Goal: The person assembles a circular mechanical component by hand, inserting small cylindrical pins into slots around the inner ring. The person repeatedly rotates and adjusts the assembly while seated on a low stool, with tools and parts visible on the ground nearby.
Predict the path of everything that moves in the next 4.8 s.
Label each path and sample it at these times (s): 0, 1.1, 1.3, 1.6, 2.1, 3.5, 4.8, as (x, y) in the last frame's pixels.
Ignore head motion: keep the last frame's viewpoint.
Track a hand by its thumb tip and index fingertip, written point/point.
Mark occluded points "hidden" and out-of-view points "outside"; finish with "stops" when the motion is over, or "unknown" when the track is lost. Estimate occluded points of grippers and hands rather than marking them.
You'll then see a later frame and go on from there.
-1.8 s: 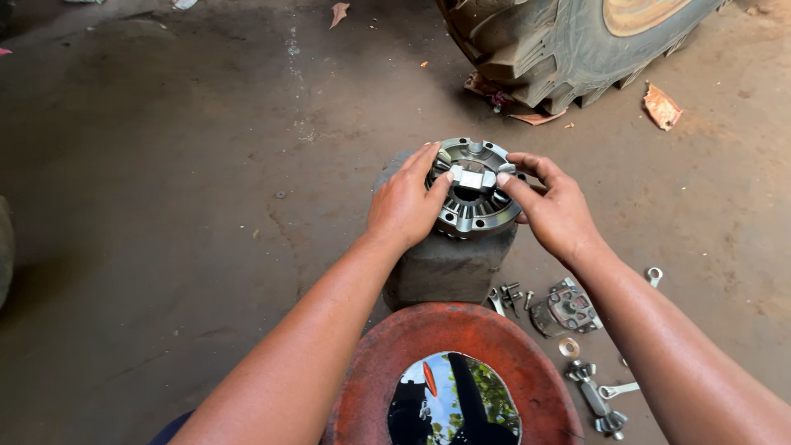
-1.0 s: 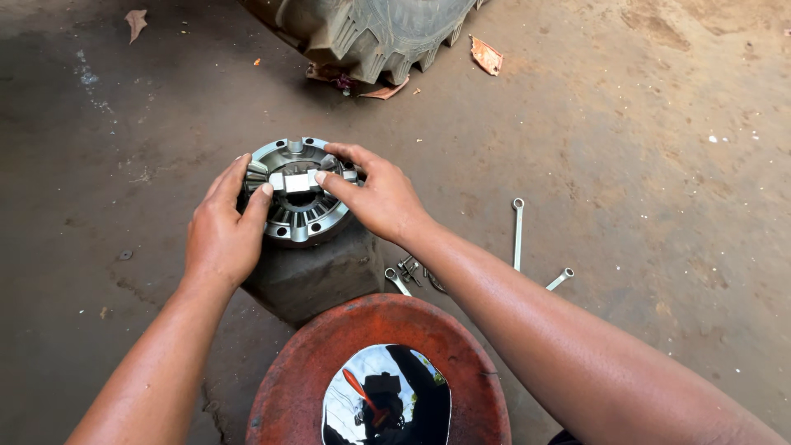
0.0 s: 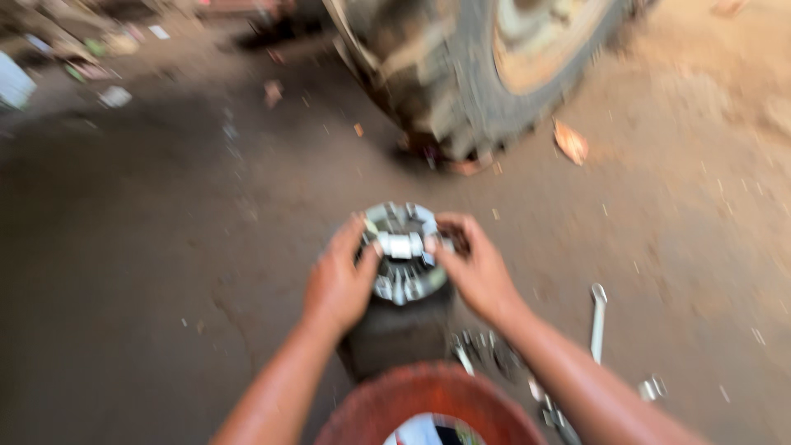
right hand: (429, 242)/(437, 221) (436, 249)/(438, 228) (437, 244)/(437, 247) (434, 245)/(440, 219) (434, 239)/(441, 230) (430, 229)/(435, 205) (406, 241)/(409, 213)

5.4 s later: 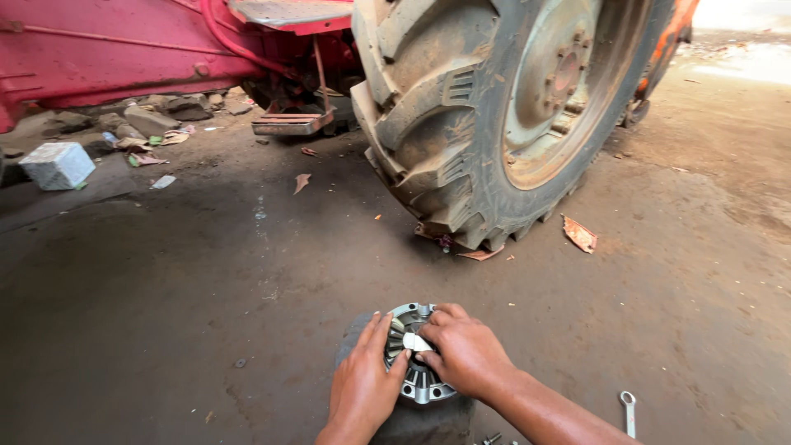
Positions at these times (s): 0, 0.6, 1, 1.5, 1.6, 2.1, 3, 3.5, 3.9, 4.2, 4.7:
right hand: (422, 360)/(420, 336) (417, 361)/(415, 334) (445, 369)/(448, 321) (446, 368)/(449, 325) (448, 369)/(449, 327) (452, 367)/(448, 325) (447, 369)/(447, 326) (441, 368)/(453, 317) (434, 367)/(451, 324) (435, 365)/(455, 324) (437, 359)/(455, 327)

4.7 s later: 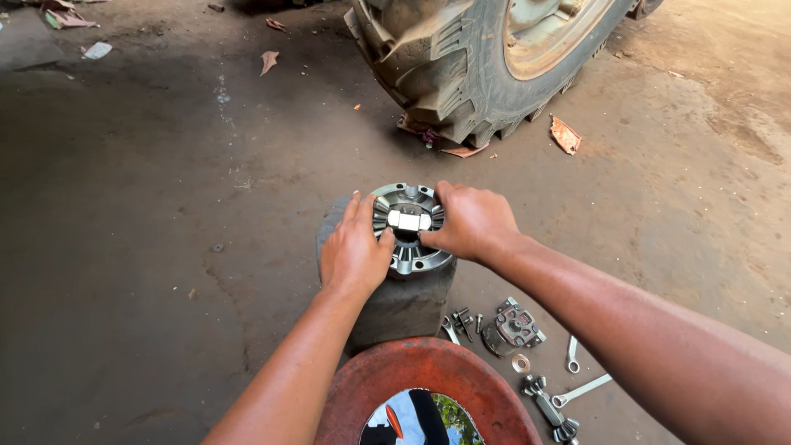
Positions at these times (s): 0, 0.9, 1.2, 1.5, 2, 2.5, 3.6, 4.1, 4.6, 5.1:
steel cross shaft with pinion gear: (409, 221) (406, 219) (408, 222) (403, 217) (408, 217) (408, 218) (556, 279) outside outside outside
small bevel pinion gear: (382, 216) (384, 209) (384, 212) (379, 212) (385, 209) (385, 210) (543, 270) outside (641, 405) (641, 405)
left hand: (393, 233)/(371, 194) (390, 232)/(376, 192) (393, 238)/(372, 199) (393, 242)/(348, 184) (372, 217)/(335, 195) (360, 210)/(350, 197) (421, 246)/(395, 209) (429, 266)/(405, 220) (418, 264)/(397, 220) (412, 264)/(388, 223)
right hand: (428, 235)/(448, 206) (400, 237)/(410, 215) (404, 241)/(404, 218) (402, 237)/(403, 215) (403, 234)/(402, 211) (404, 234)/(403, 211) (553, 299)/(561, 287) (592, 443)/outside outside outside

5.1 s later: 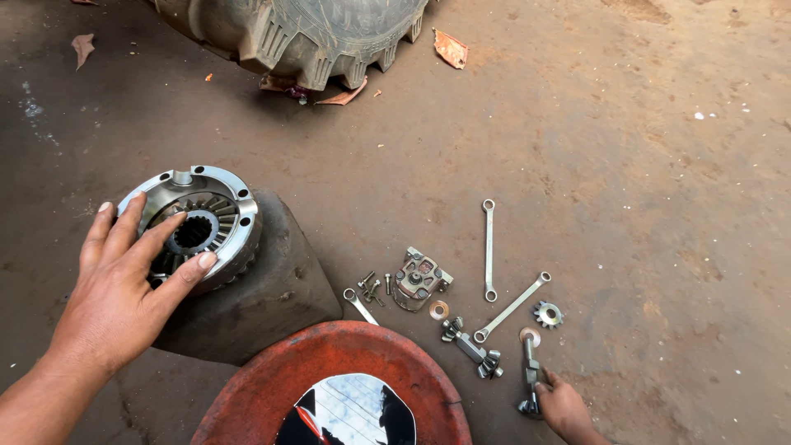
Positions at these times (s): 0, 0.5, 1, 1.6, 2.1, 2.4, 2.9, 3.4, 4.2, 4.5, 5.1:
round steel differential housing: (189, 229) (199, 224) (207, 228) (225, 223) (224, 230) (231, 231) (229, 227) (228, 231) (221, 225) (221, 225) (233, 222)
large splined bevel side gear: (194, 231) (194, 231) (194, 231) (194, 231) (212, 232) (207, 235) (209, 233) (225, 232) (214, 227) (199, 216) (249, 202)
left hand: (209, 264)/(178, 220) (229, 252)/(195, 207) (219, 254)/(183, 205) (174, 232)/(158, 216) (168, 233)/(166, 220) (171, 234)/(167, 221) (169, 231)/(165, 218) (169, 232)/(166, 218) (159, 228)/(164, 214) (157, 229)/(165, 213) (173, 229)/(169, 216)
right hand: (534, 383)/(545, 366) (530, 306)/(533, 291) (306, 221)/(308, 183) (246, 212)/(259, 168) (223, 263)/(214, 202) (229, 246)/(215, 211) (226, 261)/(233, 235) (220, 255)/(254, 242) (187, 247)/(251, 232) (174, 248)/(246, 217) (244, 198)/(276, 203)

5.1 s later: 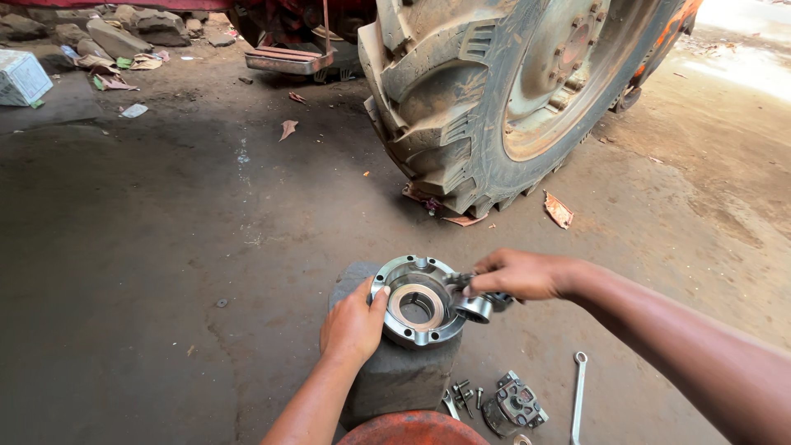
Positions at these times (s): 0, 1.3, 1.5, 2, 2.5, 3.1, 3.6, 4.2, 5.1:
round steel differential housing: (419, 300) (402, 298) (406, 294) (417, 307) (415, 311) (415, 303) stops
large splined bevel side gear: (480, 297) outside outside hidden hidden hidden hidden hidden hidden
large copper thrust washer: (417, 307) (417, 307) (417, 307) (417, 307) (410, 314) (576, 382) hidden hidden hidden
left hand: (382, 292)/(368, 279) (368, 293)/(349, 274) (373, 292)/(353, 272) (382, 298)/(368, 279) (381, 300)/(367, 282) (379, 293)/(363, 275) (376, 297)/(360, 280) (381, 293)/(365, 277) (387, 297)/(367, 275)
right hand: (467, 291)/(471, 299) outside outside (420, 310)/(424, 302) (403, 329)/(409, 324) (612, 361)/(622, 374) (575, 406)/(583, 415) (441, 277)/(448, 275) (453, 360)/(462, 305)

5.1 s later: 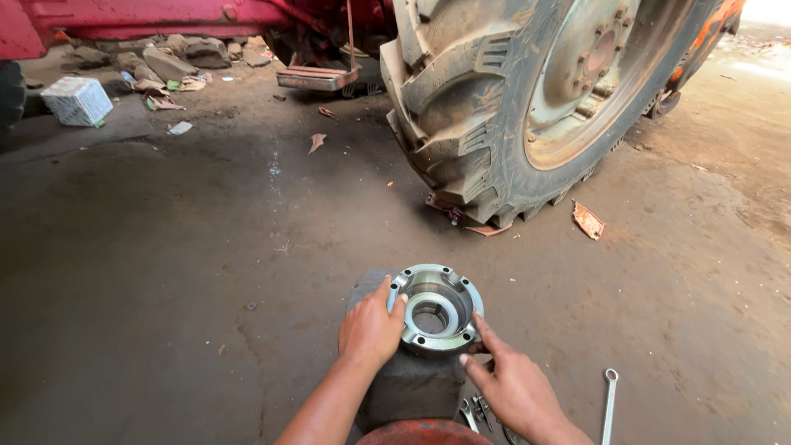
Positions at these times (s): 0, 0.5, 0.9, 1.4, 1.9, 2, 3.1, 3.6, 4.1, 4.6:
left hand: (405, 300)/(387, 280) (408, 331)/(388, 291) (409, 329)/(389, 286) (405, 325)/(388, 284) (404, 321)/(387, 287) (405, 319)/(386, 286) (405, 315)/(384, 285) (407, 318)/(384, 288) (405, 317)/(383, 287) (402, 312)/(380, 287)
right hand: (469, 365)/(479, 311) (473, 372)/(470, 323) (481, 373)/(470, 323) (484, 375)/(463, 326) (472, 388)/(459, 326) (470, 390)/(460, 323) (477, 391)/(462, 324) (468, 383)/(453, 319) stops

